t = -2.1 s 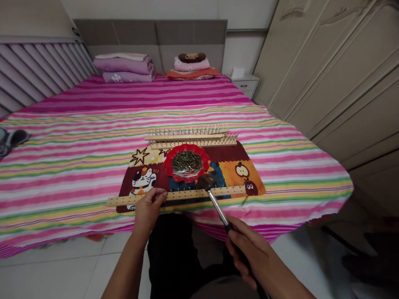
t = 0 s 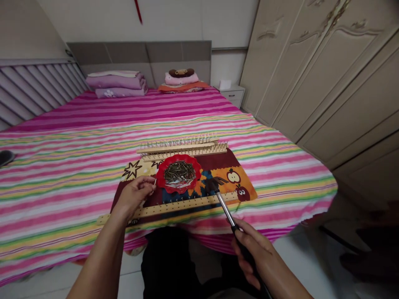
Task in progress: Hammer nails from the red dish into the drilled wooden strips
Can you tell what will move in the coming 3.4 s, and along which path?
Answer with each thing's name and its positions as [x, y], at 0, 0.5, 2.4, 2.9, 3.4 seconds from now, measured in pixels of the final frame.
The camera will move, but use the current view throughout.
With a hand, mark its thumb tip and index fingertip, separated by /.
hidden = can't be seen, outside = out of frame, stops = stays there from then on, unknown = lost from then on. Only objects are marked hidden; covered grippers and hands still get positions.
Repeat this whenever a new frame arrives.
claw hammer with black grip: [233, 224] [219, 231] hidden hidden [164, 266]
small metal nail: [155, 183] [148, 205] hidden hidden hidden
left hand: [158, 185]/[155, 182] [152, 203]/[149, 203] unknown
right hand: [234, 228]/[228, 217] [221, 237]/[215, 225] unknown

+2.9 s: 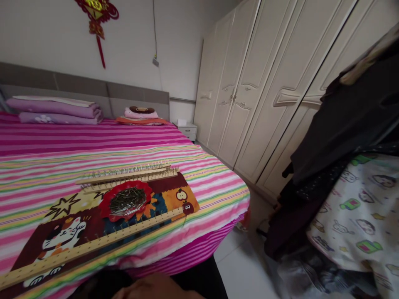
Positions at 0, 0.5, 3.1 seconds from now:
drilled wooden strip: [108, 239] [117, 238] [148, 226]
right hand: outside/[127, 292] [185, 213]/[185, 207] [194, 225]/[191, 226]

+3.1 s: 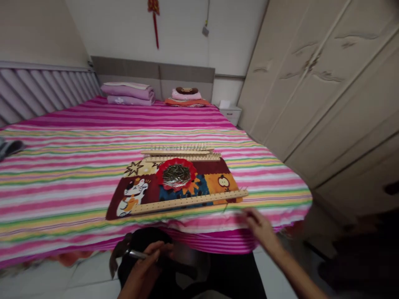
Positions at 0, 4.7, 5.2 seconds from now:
claw hammer with black grip: [153, 259] [231, 235] [233, 234]
right hand: [240, 215]/[235, 214] [230, 233]/[230, 230] [235, 233]/[229, 231]

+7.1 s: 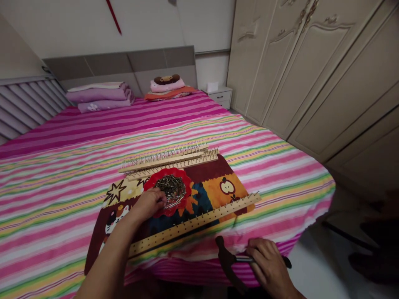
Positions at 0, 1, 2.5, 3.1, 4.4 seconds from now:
claw hammer with black grip: [249, 259] [249, 259] [247, 255] [245, 269] [241, 252]
left hand: [161, 201]/[164, 204] [160, 201]/[161, 205] [165, 227]/[165, 224] [167, 229]/[167, 228] [155, 220]/[159, 214]
right hand: [251, 254]/[245, 252] [251, 253]/[244, 252] [250, 254]/[243, 252] [247, 272]/[236, 269] [244, 262]/[233, 237]

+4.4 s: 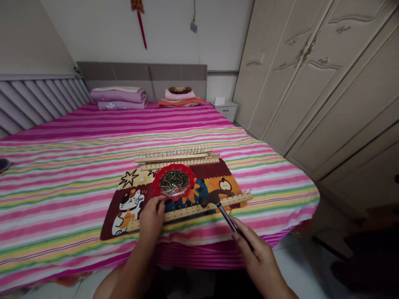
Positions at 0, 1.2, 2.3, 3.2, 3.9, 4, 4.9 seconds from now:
claw hammer with black grip: [232, 226] [236, 234] [214, 234] [227, 227] [239, 228] [238, 228] [232, 240]
small metal nail: hidden [158, 193] [168, 213] hidden hidden hidden hidden
left hand: [165, 201]/[167, 198] [162, 194]/[160, 192] [168, 213]/[168, 213] [165, 204]/[166, 202] [174, 193]/[175, 195] [172, 190]/[173, 192] [154, 202]/[154, 195]
right hand: [234, 233]/[227, 216] [239, 240]/[231, 222] [216, 236]/[206, 220] [230, 232]/[221, 216] [242, 233]/[234, 217] [241, 234]/[233, 218] [235, 246]/[227, 230]

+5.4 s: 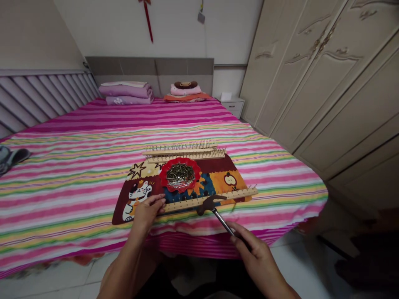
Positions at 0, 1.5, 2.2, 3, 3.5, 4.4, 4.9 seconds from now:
claw hammer with black grip: [230, 231] [201, 215] [242, 230] [233, 231] [225, 232] [183, 210] [223, 240]
small metal nail: [165, 199] [170, 205] hidden hidden hidden hidden hidden
small metal nail: hidden hidden hidden [157, 195] [160, 204] [160, 206] hidden
left hand: [168, 199]/[165, 196] [169, 204]/[168, 205] [180, 185]/[182, 188] [161, 193]/[157, 194] [162, 202]/[159, 202] [161, 205]/[162, 208] [157, 199]/[158, 197]
right hand: [233, 236]/[225, 221] [208, 223]/[196, 210] [244, 234]/[236, 220] [236, 237]/[228, 223] [228, 238]/[220, 224] [187, 215]/[177, 203] [227, 245]/[214, 228]

